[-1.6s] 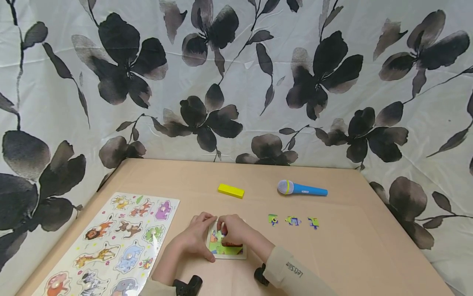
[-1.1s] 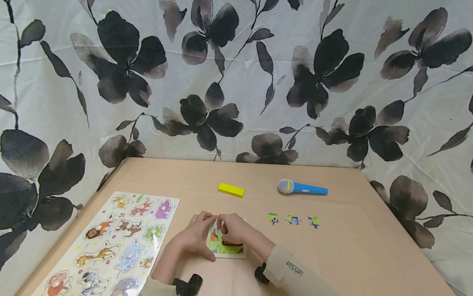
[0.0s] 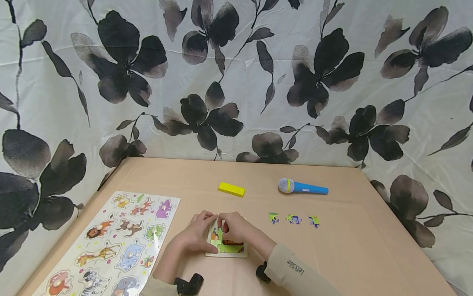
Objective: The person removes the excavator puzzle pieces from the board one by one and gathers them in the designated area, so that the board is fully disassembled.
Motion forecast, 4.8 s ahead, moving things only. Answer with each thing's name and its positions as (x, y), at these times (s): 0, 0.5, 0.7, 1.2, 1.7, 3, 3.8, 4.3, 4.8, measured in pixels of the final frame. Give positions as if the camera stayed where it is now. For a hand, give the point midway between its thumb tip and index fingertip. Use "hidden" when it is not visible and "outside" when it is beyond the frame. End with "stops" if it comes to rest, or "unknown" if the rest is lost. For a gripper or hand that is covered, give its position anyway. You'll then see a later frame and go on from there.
green and orange puzzle piece: (217, 234) (217, 234) (218, 232) (224, 228) (238, 227) (275, 233) stops
right hand: (219, 235) (220, 233) (220, 233) (227, 228) (241, 228) (278, 234) (278, 234) (270, 226) (248, 231)

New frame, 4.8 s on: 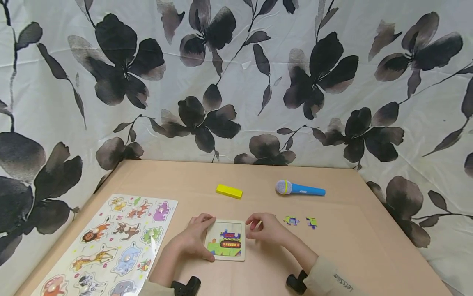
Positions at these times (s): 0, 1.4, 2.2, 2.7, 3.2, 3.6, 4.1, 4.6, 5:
purple and red puzzle piece: (225, 238) (225, 238) (226, 237) (227, 236) (232, 233) (243, 232) (266, 232) (286, 235) (293, 236)
right hand: (245, 232) (224, 240) (224, 240) (225, 238) (231, 235) (243, 233) (265, 234) (287, 236) (293, 237)

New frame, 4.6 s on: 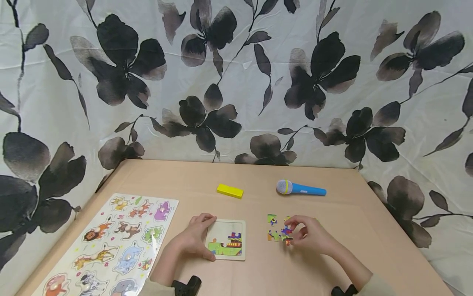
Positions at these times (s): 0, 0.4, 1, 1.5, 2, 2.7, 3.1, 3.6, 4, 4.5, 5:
purple and red puzzle piece: (286, 234) (293, 236) stops
right hand: (288, 236) (294, 237) (295, 240) (295, 240) (292, 238) (269, 234) (252, 233) (238, 235) (235, 238) (233, 243) (233, 242)

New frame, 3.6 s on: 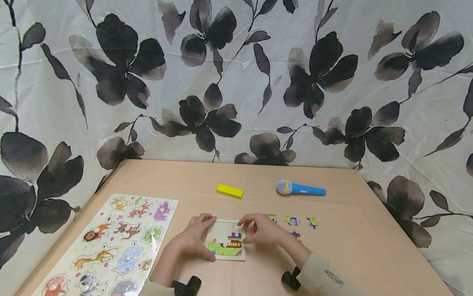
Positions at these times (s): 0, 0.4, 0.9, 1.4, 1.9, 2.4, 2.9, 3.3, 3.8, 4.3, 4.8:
purple and blue puzzle piece: (235, 238) (235, 238) (235, 238) (235, 237) (234, 237) (236, 235) (242, 233) (250, 231) (270, 232) (291, 232) (306, 231)
right hand: (238, 235) (235, 239) (233, 243) (233, 243) (233, 241) (235, 241) (243, 238) (250, 235) (272, 238) (294, 236) (308, 235)

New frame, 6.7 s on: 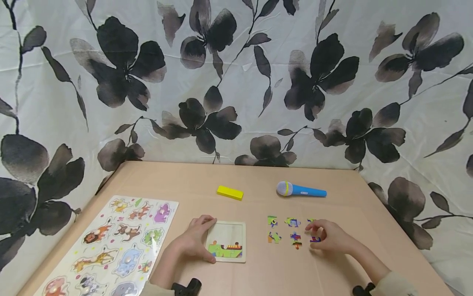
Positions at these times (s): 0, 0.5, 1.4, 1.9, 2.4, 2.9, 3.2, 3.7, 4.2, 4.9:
right hand: (307, 241) (283, 244) (242, 242) (227, 243) (214, 248) (214, 248) (215, 250) (214, 250) (213, 251) (214, 243)

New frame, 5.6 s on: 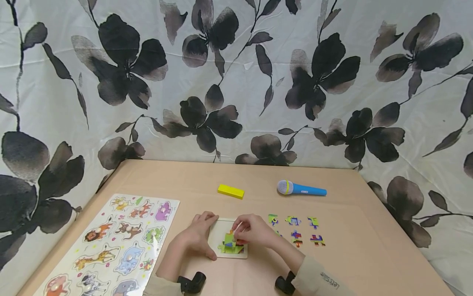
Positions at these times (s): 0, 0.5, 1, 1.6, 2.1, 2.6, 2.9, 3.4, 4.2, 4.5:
green and blue corner puzzle piece: (230, 241) (249, 246) (270, 255) (277, 256) (277, 257) (276, 255) (276, 258) (276, 258) hidden hidden
right hand: (231, 236) (252, 241) (271, 249) (279, 253) (278, 260) (275, 254) (266, 248) (248, 245) (228, 247) (229, 251)

